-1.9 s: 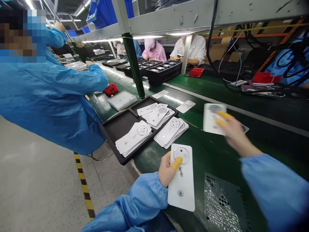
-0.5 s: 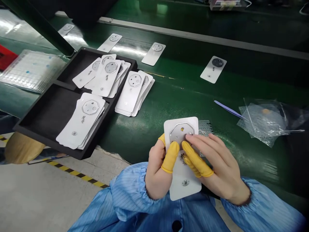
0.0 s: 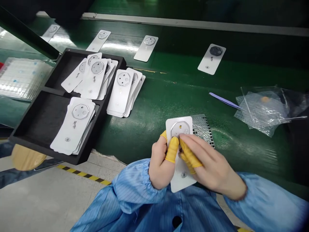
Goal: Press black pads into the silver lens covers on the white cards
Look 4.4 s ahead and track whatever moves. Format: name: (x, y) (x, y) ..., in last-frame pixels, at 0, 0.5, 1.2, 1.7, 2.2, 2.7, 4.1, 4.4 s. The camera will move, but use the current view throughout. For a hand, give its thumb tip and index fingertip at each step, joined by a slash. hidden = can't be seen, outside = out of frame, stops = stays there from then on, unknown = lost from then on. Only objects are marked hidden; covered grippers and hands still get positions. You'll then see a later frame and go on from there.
white card with silver lens cover: (181, 153) (187, 157) (185, 152) (183, 147) (184, 140) (183, 143) (154, 141) hidden
white card with silver lens cover: (211, 59) (211, 59) (211, 59) (211, 59) (211, 59) (211, 59) (239, 54) (209, 44)
left hand: (177, 139)/(181, 136) (194, 145)/(190, 141) (192, 139)/(187, 137) (190, 136)/(183, 133) (188, 135)/(182, 127) (188, 140)/(182, 131) (148, 111)/(152, 96) (140, 147)/(142, 111)
right hand: (188, 161)/(178, 150) (202, 144)/(211, 126) (200, 140)/(207, 126) (197, 142)/(207, 127) (196, 141)/(206, 126) (194, 151)/(203, 138) (249, 30)/(243, 34) (213, 40)/(216, 34)

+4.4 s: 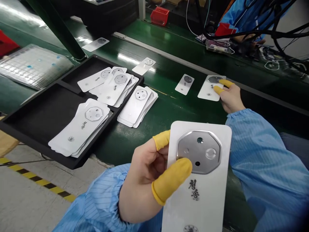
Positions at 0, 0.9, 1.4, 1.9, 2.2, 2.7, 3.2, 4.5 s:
white card with silver lens cover: (197, 187) hidden hidden (144, 179) (156, 156) (182, 163) (183, 169) (196, 165)
white card with silver lens cover: (211, 88) (101, 92) (106, 93) (108, 91) stops
clear sheet of black pads: (206, 151) (206, 151) (206, 151) (206, 151) (190, 156) (206, 160) (205, 161) (210, 155)
left hand: (193, 164)/(190, 138) (179, 205)/(183, 169) (161, 227)/(156, 173) (153, 154)/(150, 137) (163, 142)/(153, 127) (193, 156)/(188, 155) (193, 160)/(190, 157) (191, 177)/(198, 159)
right hand: (216, 87)/(217, 83) (102, 92)/(103, 85) (108, 91)/(111, 85) (174, 108)/(174, 99) (199, 155)/(200, 148) (209, 157)/(210, 147) (198, 163)/(192, 159) (201, 178)/(196, 167)

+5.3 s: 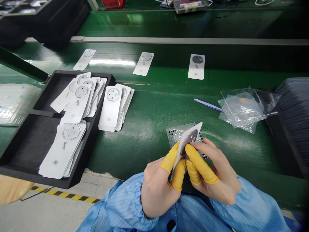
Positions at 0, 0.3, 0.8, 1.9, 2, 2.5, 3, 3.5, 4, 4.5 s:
white card with silver lens cover: (186, 150) (181, 148) (184, 160) (175, 158) (176, 157) (174, 155) (172, 151) (169, 140) (172, 139) (171, 143)
left hand: (180, 165)/(186, 151) (177, 164)/(184, 160) (183, 155)/(180, 140) (174, 143)/(174, 138) (174, 142)/(173, 138) (174, 141)/(174, 134) (172, 140)/(171, 139) (170, 134)/(172, 127) (169, 137)/(173, 132) (166, 145)/(171, 139)

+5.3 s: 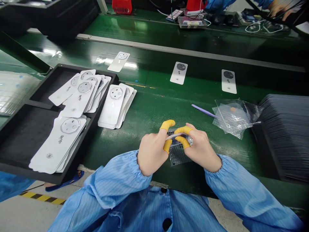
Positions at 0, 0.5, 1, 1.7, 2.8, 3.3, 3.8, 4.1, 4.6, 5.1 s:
white card with silver lens cover: (177, 137) (149, 133) (152, 131) (152, 133) (155, 123) (155, 123) (155, 123) (154, 123) (155, 126) (154, 139)
white card with silver lens cover: (229, 81) (230, 80) (234, 75) hidden (112, 100) stops
purple tweezers: (204, 111) (204, 111) (204, 111) (204, 111) (166, 115) (169, 121) (168, 120) (170, 122) (171, 113) (199, 114)
left hand: (165, 141)/(170, 126) (151, 125)/(149, 117) (149, 126)/(151, 120) (150, 127)/(154, 119) (151, 129)/(151, 126) (150, 129)/(151, 126) (150, 127)/(154, 123) (150, 125)/(155, 122) (154, 129)/(153, 125) (158, 131)/(151, 114)
right hand: (179, 138)/(173, 137) (224, 83)/(226, 81) (225, 63)/(225, 61) unknown

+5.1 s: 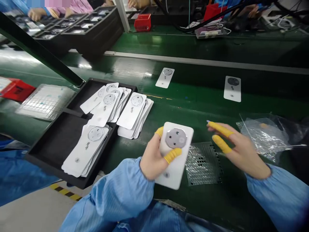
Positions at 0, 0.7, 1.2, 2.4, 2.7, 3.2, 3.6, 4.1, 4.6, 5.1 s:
white card with silver lens cover: (174, 155) outside outside hidden hidden hidden hidden hidden hidden hidden
white card with silver lens cover: (233, 88) (233, 88) (233, 88) (181, 120) (166, 129) (180, 161) (185, 176) (174, 162) (192, 170) (189, 168)
clear sheet of black pads: (203, 164) (203, 164) (203, 164) (203, 164) (200, 165) (212, 162) (216, 170) (203, 162) (218, 158) (218, 158)
left hand: (178, 148)/(171, 128) outside/(271, 199) (264, 224)/(263, 192) (147, 110)/(136, 96) (178, 125)/(155, 103) (200, 164)/(194, 154) (200, 167)/(202, 160) (182, 159)/(181, 144) (199, 178)/(198, 160) (195, 183)/(196, 166)
right hand: (216, 138)/(209, 128) (254, 197)/(268, 217) (267, 196)/(272, 210) unknown

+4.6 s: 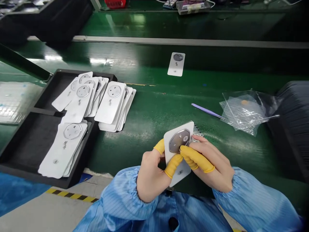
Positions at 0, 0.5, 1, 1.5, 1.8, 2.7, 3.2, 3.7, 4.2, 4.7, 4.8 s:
white card with silver lens cover: (179, 153) (174, 152) (173, 155) (180, 155) (174, 151) (145, 144) (177, 172) (181, 169) (171, 166) (142, 149) (162, 159)
clear sheet of black pads: (197, 134) (197, 134) (197, 134) (197, 134) (197, 134) (188, 143) (196, 147) (188, 133) (188, 136) (181, 141) (181, 141)
left hand: (181, 159)/(180, 142) (177, 165)/(177, 148) (178, 164)/(178, 148) (178, 171)/(179, 149) (176, 167)/(177, 155) (148, 137)/(138, 124) (183, 153)/(182, 153) (180, 149)/(183, 146) (173, 150)/(176, 147) (145, 146)/(138, 131) (166, 157)/(167, 148)
right hand: (191, 157)/(181, 151) (184, 166)/(177, 157) (180, 166)/(176, 154) (191, 167)/(184, 159) (180, 167)/(177, 147) (200, 138)/(200, 133) (196, 136)/(194, 125) (187, 155)/(180, 150) (181, 147)/(179, 144) (187, 144)/(184, 140) (189, 148)/(186, 143)

